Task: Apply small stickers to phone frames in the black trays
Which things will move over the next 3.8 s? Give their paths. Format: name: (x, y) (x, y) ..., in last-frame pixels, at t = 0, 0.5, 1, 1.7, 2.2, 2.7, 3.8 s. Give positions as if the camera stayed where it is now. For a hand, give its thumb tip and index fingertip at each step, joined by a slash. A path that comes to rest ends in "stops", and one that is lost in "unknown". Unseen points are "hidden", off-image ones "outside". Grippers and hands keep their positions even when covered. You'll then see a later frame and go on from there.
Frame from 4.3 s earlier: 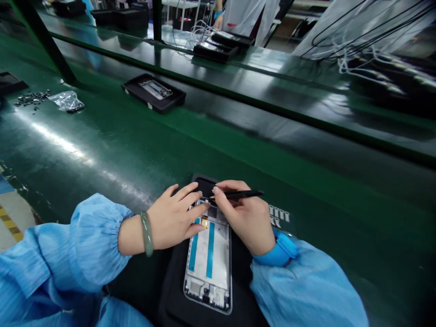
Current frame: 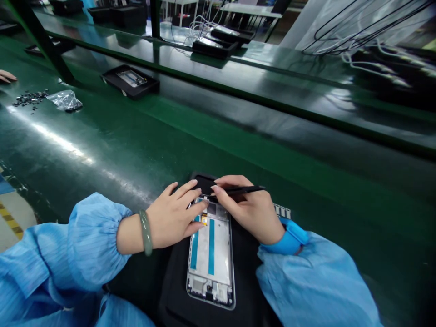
black tweezers: (240, 191) (224, 208) (241, 191) (246, 190) (252, 185) (234, 183) hidden
black tray with phone frame: (210, 253) (210, 253) (210, 253) (210, 253) (210, 253) (210, 253) (198, 234)
left hand: (203, 223)/(208, 203) (203, 224)/(207, 203) (202, 223)/(208, 203) (201, 222)/(208, 203) (204, 210)/(205, 197) (203, 193)/(200, 196) (237, 249)/(210, 231)
right hand: (217, 188)/(216, 183) (213, 200)/(204, 198) (216, 189)/(215, 186) (220, 187)/(220, 183) (223, 182)/(226, 179) (221, 178)/(222, 178) outside

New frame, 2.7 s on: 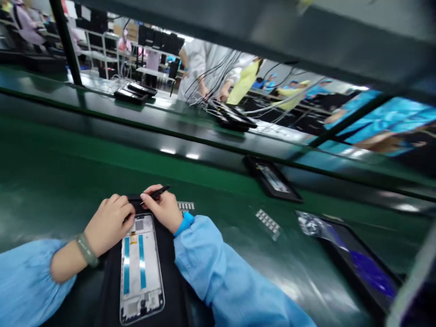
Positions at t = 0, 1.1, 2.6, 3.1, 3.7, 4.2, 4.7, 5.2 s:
black tweezers: (154, 194) hidden hidden hidden (212, 233) (228, 203) (230, 203) (226, 203)
black tray with phone frame: (142, 267) (124, 247) (125, 147) (106, 140) stops
black tray with phone frame: (272, 179) (269, 177) (254, 170) (196, 171) (157, 260) (152, 278) stops
left hand: (135, 211)/(135, 214) (166, 247)/(148, 243) (128, 164)/(125, 158) (126, 177)/(124, 165) (130, 221)/(133, 194) (130, 231)/(138, 200) (218, 267)/(216, 235) (204, 223)/(198, 218)
right hand: (144, 194)/(146, 193) (276, 191)/(278, 190) (261, 189)/(260, 188) (199, 192)/(192, 185) (213, 212)/(202, 225) (219, 197)/(224, 200) (217, 198)/(223, 199) (211, 197)/(216, 198)

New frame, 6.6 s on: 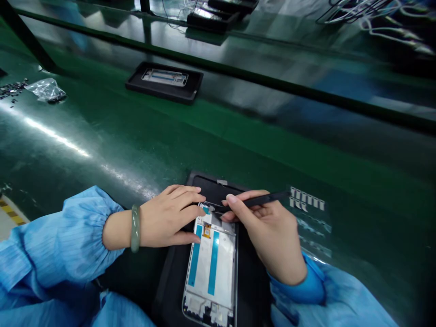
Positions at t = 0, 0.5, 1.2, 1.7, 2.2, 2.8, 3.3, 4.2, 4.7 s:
black tweezers: (253, 201) (254, 200) (253, 200) (275, 202) (259, 205) (258, 204) (258, 206) stops
left hand: (203, 241)/(204, 215) (203, 241)/(204, 215) (203, 241)/(209, 215) (206, 245)/(211, 213) (206, 246)/(212, 213) stops
right hand: (227, 194)/(234, 199) (227, 194)/(235, 199) (225, 195)/(234, 200) (241, 192)/(250, 194) (226, 199)/(230, 198) stops

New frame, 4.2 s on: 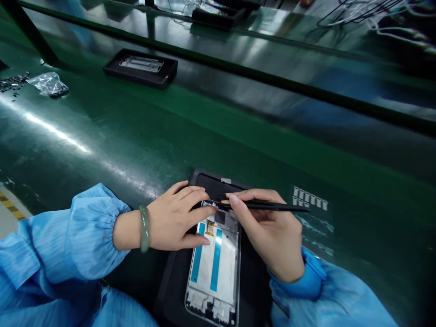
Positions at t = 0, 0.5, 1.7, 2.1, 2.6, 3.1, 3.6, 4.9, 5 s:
black tweezers: (264, 205) (265, 207) (262, 207) (255, 207) (259, 204) (248, 215) (266, 204) (265, 203) (262, 204)
right hand: (232, 197)/(237, 197) (231, 199)/(235, 197) (229, 199)/(232, 197) (225, 198)/(229, 198) (230, 196)/(236, 197) (224, 202)/(224, 205) (232, 197)/(238, 198) stops

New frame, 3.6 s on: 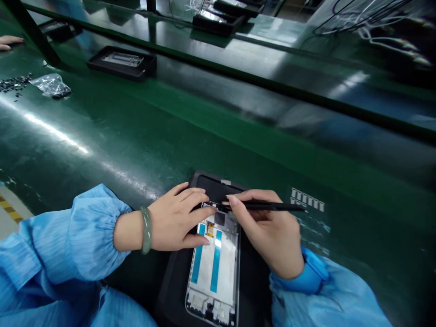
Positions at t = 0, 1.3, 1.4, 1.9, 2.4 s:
black tweezers: (264, 205) (264, 204) (261, 205) (282, 192) (291, 186)
left hand: (210, 244)/(216, 209) (207, 238)/(217, 211) (208, 237)/(216, 211) (221, 240)/(222, 220) (256, 264)/(247, 250)
right hand: (232, 198)/(237, 200) (232, 197)/(237, 199) (231, 198)/(236, 199) (265, 182)/(266, 182) (293, 169)/(289, 179)

